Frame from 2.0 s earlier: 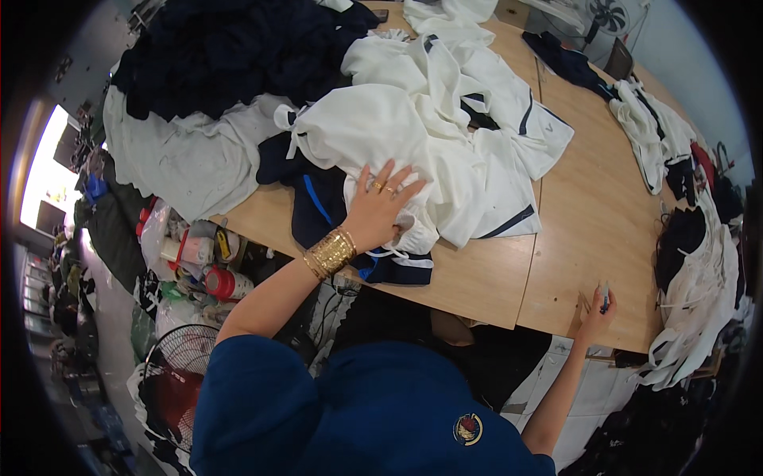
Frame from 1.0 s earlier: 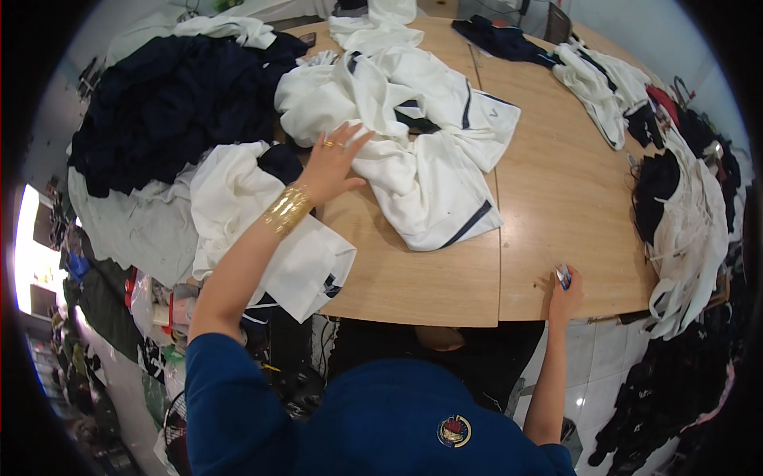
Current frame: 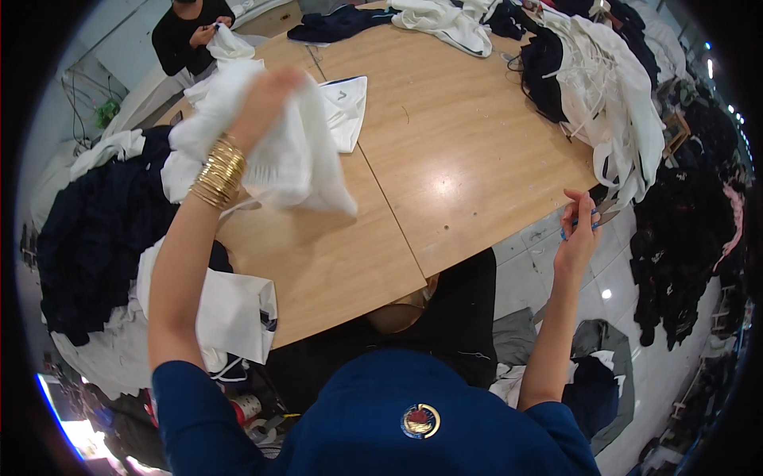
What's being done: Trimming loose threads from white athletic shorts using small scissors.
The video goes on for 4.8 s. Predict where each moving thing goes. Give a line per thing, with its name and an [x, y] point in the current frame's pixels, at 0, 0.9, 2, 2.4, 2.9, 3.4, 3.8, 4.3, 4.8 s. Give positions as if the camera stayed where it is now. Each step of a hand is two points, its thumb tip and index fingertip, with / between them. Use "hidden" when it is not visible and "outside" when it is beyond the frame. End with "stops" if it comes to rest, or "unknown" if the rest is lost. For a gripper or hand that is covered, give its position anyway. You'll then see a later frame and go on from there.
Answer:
small blue-handled thread snips: [595, 218] [550, 234] [494, 254] [502, 259] [461, 259] [457, 259] [458, 261] [483, 269] [486, 263]
white shorts with navy stripes: [280, 143] [392, 187] [392, 208] [391, 208] [396, 202] stops
left hand: [299, 86]/[301, 87] [332, 215]/[331, 195] [411, 199]/[426, 186] [441, 204]/[441, 201] [418, 233]/[418, 219] [419, 238]/[419, 221] [424, 241]/[423, 222] [430, 245]/[431, 222] [428, 242]/[430, 219]
right hand: [590, 195]/[570, 193] [530, 225]/[524, 225] [478, 251]/[484, 254] [484, 257]/[490, 252] [453, 271]/[472, 255] [450, 269]/[471, 252] [449, 274]/[469, 253] [463, 253]/[462, 245] [473, 268]/[488, 244]

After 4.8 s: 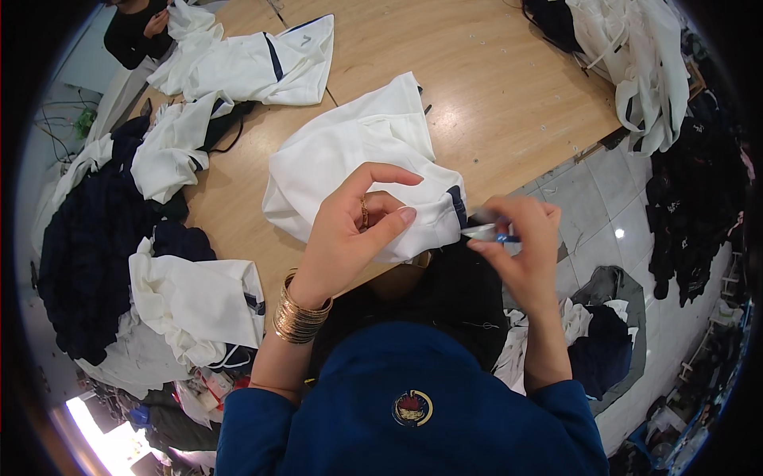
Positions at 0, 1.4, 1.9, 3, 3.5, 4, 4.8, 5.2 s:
small blue-handled thread snips: [489, 234] [493, 226] [432, 289] [471, 222] [449, 251] [399, 272] [442, 251] [446, 255]
white shorts with navy stripes: [364, 155] [364, 163] [357, 173] [353, 174] [362, 168] stops
left hand: [409, 213]/[410, 182] [395, 229]/[403, 200] [380, 218]/[397, 211] [378, 234]/[401, 225] [385, 246]/[371, 218] [384, 248]/[383, 239] [382, 252]/[379, 246] [384, 245]/[388, 245]
right hand: [471, 240]/[490, 209] [452, 227]/[458, 212] [437, 262]/[427, 243] [421, 229]/[425, 225] [407, 246]/[412, 237] [409, 259]/[406, 236] [430, 263]/[451, 239] [428, 270]/[450, 254]

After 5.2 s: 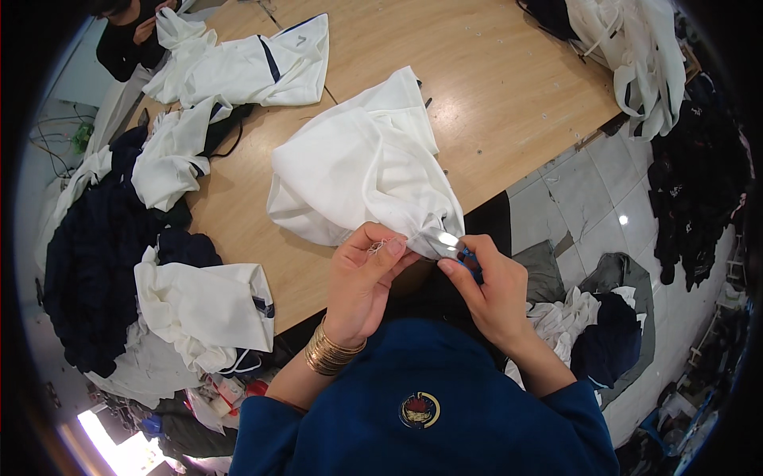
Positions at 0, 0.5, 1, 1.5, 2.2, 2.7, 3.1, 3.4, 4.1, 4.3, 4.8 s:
small blue-handled thread snips: [455, 248] [452, 248] [454, 245] [455, 249] [460, 246] [454, 248] [490, 239] [497, 222] [469, 151] [415, 174] [383, 172]
white shorts with navy stripes: [365, 164] [368, 163] [369, 161] [369, 161] [369, 162] [370, 163] [371, 163] [367, 172] [345, 189] [340, 194] [295, 232]
left hand: [393, 241]/[397, 240] [400, 241]/[404, 241] [401, 239]/[404, 242] [402, 240]/[404, 242] [411, 249]/[411, 249] [414, 250]/[412, 250] [418, 251]/[417, 252] [431, 320]/[420, 319] [353, 188]/[348, 183] [320, 195]/[327, 194] [237, 233]/[245, 235]
right hand: [438, 264]/[459, 247] [439, 260]/[459, 248] [440, 256]/[458, 246] [445, 258]/[462, 249] [448, 257]/[465, 249] [445, 261]/[464, 252] [466, 239]/[477, 229] [467, 229]/[470, 237] [429, 164]/[433, 156] [391, 187]/[396, 179] [355, 206]/[359, 203]

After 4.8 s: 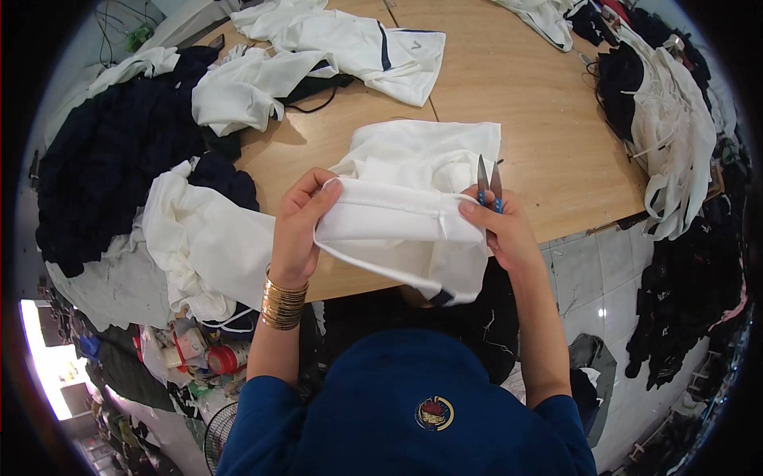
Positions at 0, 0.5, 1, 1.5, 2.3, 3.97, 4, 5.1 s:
small blue-handled thread snips: [489, 188] [486, 195] [496, 272] [454, 305] [479, 212] [523, 188] [523, 187] [603, 62]
white shorts with navy stripes: [405, 205] [395, 215] [397, 211] [391, 206] [389, 185] [405, 210] [404, 209] [390, 138]
left hand: [335, 183]/[341, 188] [326, 197]/[331, 200] [322, 212]/[329, 211] [282, 213]/[284, 217] [440, 208]/[440, 191] [363, 174]/[374, 191] [363, 175]/[374, 191] [321, 14]/outside
right hand: [456, 206]/[454, 205] [457, 208]/[453, 214] [478, 249]/[465, 229] [462, 281]/[443, 261] [453, 209]/[456, 198] [494, 210]/[501, 209] [494, 210]/[502, 209] [567, 77]/[570, 68]

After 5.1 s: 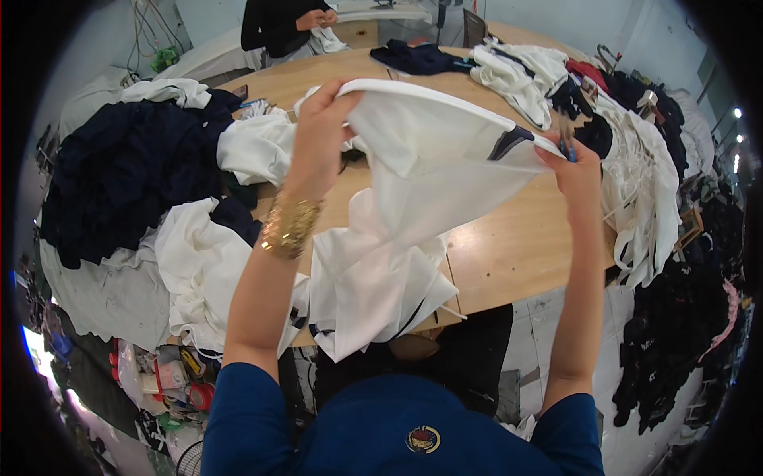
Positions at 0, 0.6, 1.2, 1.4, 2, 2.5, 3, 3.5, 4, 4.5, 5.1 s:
small blue-handled thread snips: [566, 143] [516, 274] [514, 275] [515, 275] [505, 270] [483, 275] [604, 258] [509, 281] [662, 219] [549, 92] [520, 267]
white shorts with navy stripes: [399, 208] [407, 270] [409, 271] [408, 271] [403, 273] [389, 275] [431, 277] [433, 278] [442, 226] [455, 183] [431, 224]
left hand: [362, 102]/[375, 91] [334, 259]/[348, 255] [331, 259]/[340, 262] [329, 260]/[340, 264] [326, 258]/[336, 257] [388, 361]/[387, 369] [334, 283]/[334, 270] [381, 297]/[374, 289] [283, 137]/[272, 128] [420, 71]/[416, 58] [365, 235]/[363, 227]
right hand: [537, 159]/[540, 151] [497, 271]/[491, 281] [495, 275]/[486, 280] [495, 274]/[487, 280] [489, 272]/[482, 279] [468, 271]/[466, 277] [592, 247]/[593, 244] [503, 277]/[508, 265] [642, 202]/[642, 194] [546, 99]/[552, 92] [512, 273]/[514, 258]

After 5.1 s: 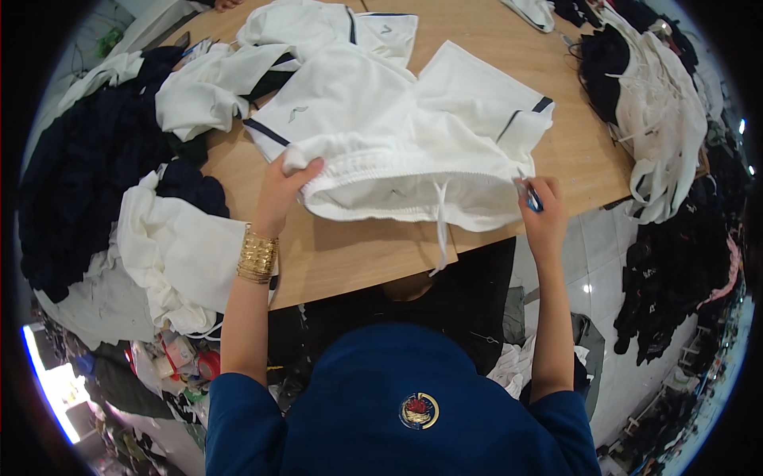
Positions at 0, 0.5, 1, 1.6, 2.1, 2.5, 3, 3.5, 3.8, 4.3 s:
small blue-handled thread snips: [529, 194] [525, 221] [414, 198] [366, 176] [371, 175] [375, 169] [314, 212] [313, 213] [328, 226] [472, 213]
white shorts with navy stripes: [411, 143] [391, 156] [372, 145] [363, 143] [352, 150] [343, 150] [339, 151] [338, 153] [347, 145] [391, 143]
left hand: [329, 167]/[327, 156] [302, 199]/[301, 188] [333, 179]/[331, 165] [334, 173]/[334, 172] [317, 183]/[316, 187] [292, 225]/[294, 230] [304, 224]/[304, 226] [307, 225]/[306, 225] [303, 267]/[304, 273] [354, 205]/[363, 184]
right hand: [519, 200]/[522, 182] [508, 222]/[512, 204] [404, 205]/[407, 182] [365, 181]/[378, 169] [370, 180]/[384, 168] [363, 184]/[372, 159] [328, 211]/[328, 206] [330, 207]/[330, 206] [340, 219]/[343, 204] [473, 217]/[474, 204]

